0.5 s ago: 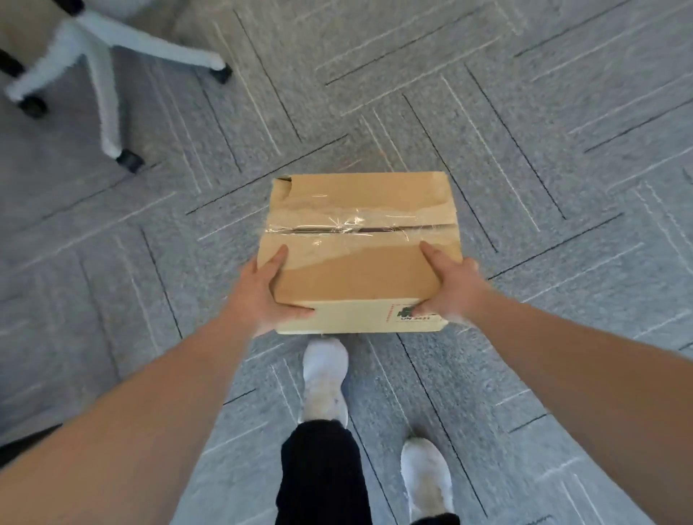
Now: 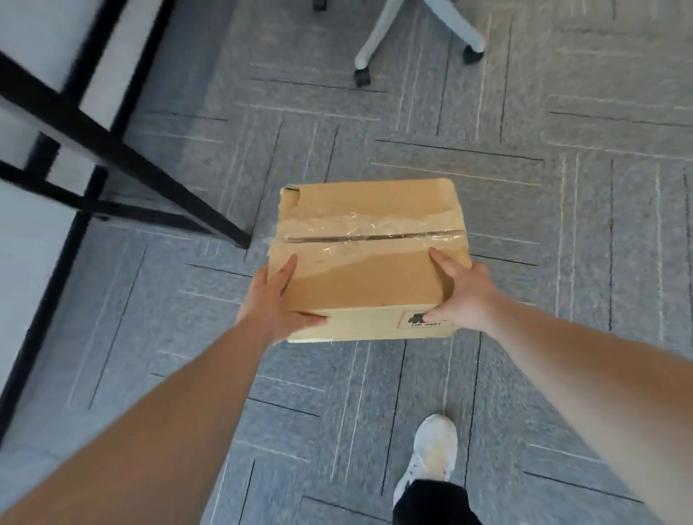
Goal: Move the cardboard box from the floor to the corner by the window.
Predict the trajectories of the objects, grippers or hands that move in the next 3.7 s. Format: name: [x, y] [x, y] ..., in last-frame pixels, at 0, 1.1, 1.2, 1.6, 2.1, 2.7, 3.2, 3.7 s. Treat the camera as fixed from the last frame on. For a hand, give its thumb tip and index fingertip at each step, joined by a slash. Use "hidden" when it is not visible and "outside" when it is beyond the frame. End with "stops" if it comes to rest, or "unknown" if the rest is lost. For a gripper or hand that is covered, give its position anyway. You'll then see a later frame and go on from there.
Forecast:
taped cardboard box with torn corner: [370, 258] outside outside outside outside outside outside outside
left hand: [327, 320]/[292, 252] outside outside outside outside outside outside outside
right hand: [427, 321]/[433, 246] outside outside outside outside outside outside outside

